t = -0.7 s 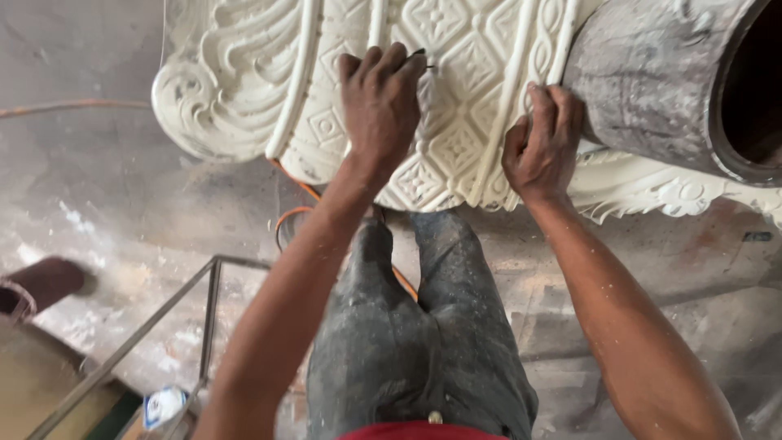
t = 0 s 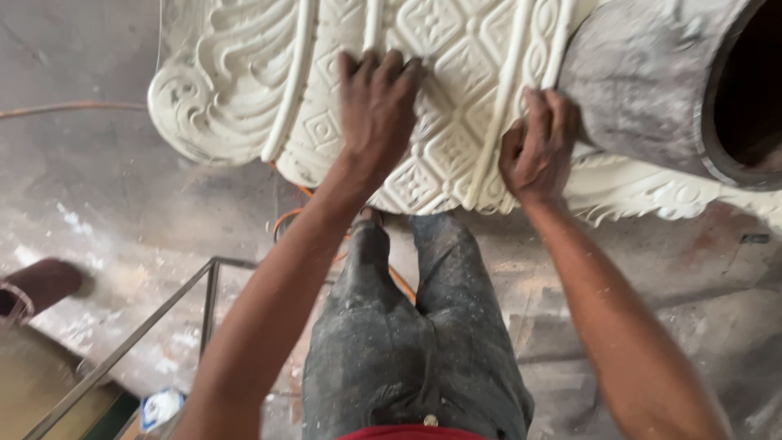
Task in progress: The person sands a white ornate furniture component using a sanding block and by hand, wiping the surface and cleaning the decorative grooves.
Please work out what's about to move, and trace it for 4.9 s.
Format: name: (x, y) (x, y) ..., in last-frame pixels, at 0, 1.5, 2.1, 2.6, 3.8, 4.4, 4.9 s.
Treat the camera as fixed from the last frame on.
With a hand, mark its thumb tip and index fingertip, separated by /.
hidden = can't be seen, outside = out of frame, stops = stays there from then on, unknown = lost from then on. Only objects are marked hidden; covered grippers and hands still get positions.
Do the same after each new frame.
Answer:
small piece of sandpaper: (420, 70) (478, 46) (479, 29) (472, 28) hidden (392, 0) (392, 11)
left hand: (408, 78)/(416, 63) (452, 37)/(463, 27) (468, 31)/(477, 10) (461, 31)/(469, 29) (497, 27)/outside (395, 16)/(400, 6) (397, 8)/(399, 3)
right hand: (519, 122)/(522, 92) (509, 71)/(506, 37) (509, 64)/(506, 33) (510, 67)/(506, 35) (500, 54)/(510, 34) (512, 66)/(508, 26) (510, 69)/(505, 29)

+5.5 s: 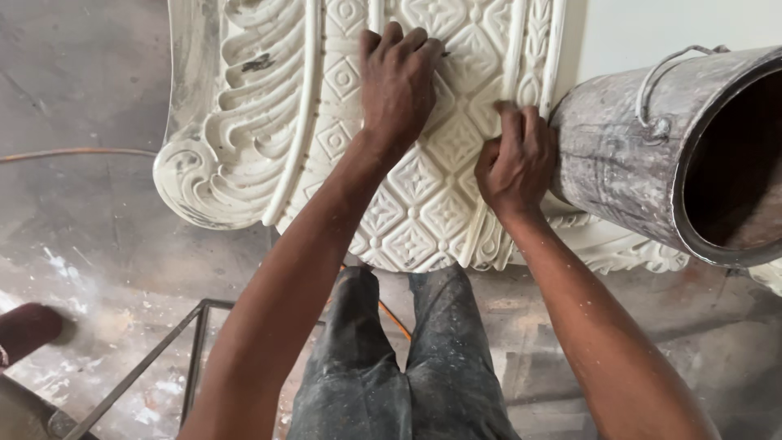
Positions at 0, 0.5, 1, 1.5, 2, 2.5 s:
small piece of sandpaper: (440, 54) (428, 65) (425, 61) (441, 45) (451, 46) (482, 19)
left hand: (428, 57)/(435, 52) (418, 54)/(426, 60) (413, 54)/(424, 62) (421, 48)/(423, 47) (443, 47)/(447, 40) (455, 35)/(466, 25)

